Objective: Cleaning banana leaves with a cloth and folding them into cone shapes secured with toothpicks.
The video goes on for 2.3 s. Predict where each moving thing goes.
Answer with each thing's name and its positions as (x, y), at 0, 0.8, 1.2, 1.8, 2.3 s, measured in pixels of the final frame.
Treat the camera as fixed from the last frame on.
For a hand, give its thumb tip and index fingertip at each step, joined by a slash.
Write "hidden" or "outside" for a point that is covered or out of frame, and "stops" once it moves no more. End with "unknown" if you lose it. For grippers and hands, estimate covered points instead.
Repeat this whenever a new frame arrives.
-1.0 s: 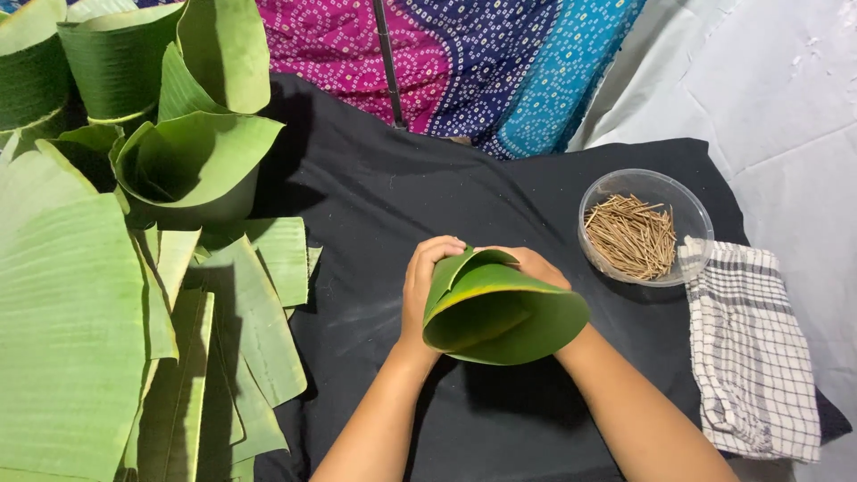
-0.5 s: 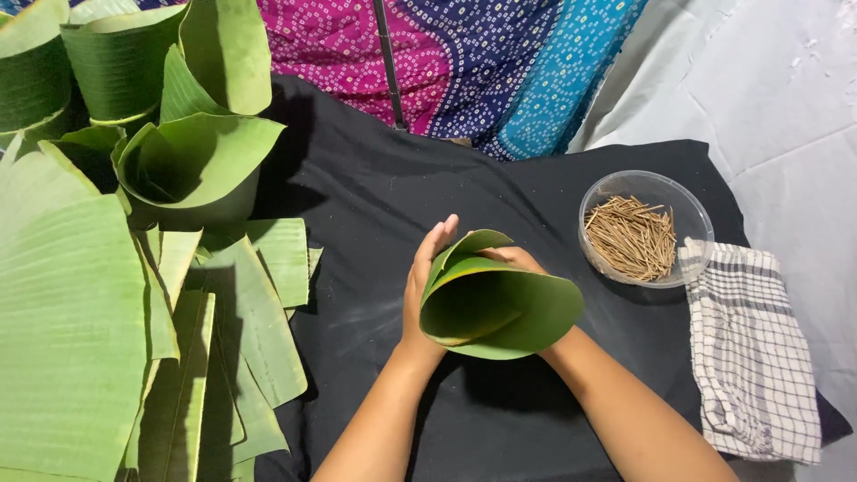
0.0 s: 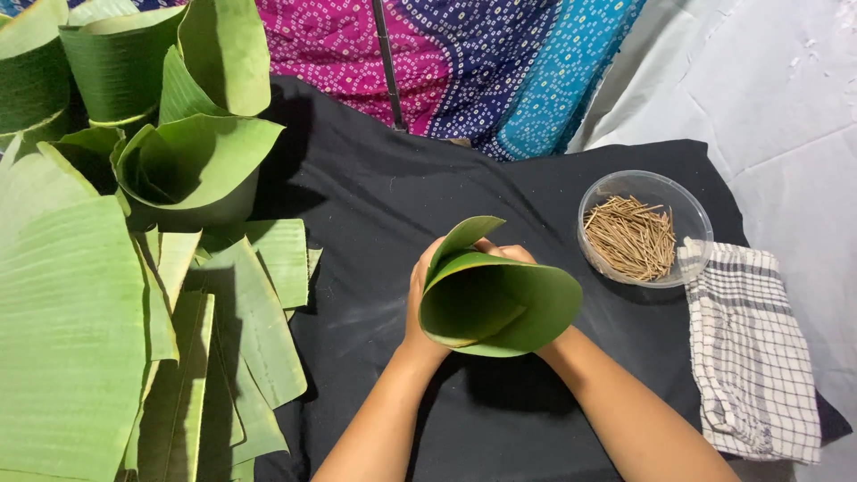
green banana leaf cone: (493, 295) (422, 194) (473, 198) (522, 223) (464, 192)
left hand: (477, 268)/(467, 230) (450, 311)/(464, 238) (445, 314)/(483, 247) (499, 300)/(499, 293) (473, 265)/(445, 233)
right hand: (482, 252)/(470, 269) (494, 267)/(494, 255) (488, 276)/(509, 234) (494, 261)/(505, 252) (488, 269)/(564, 190)

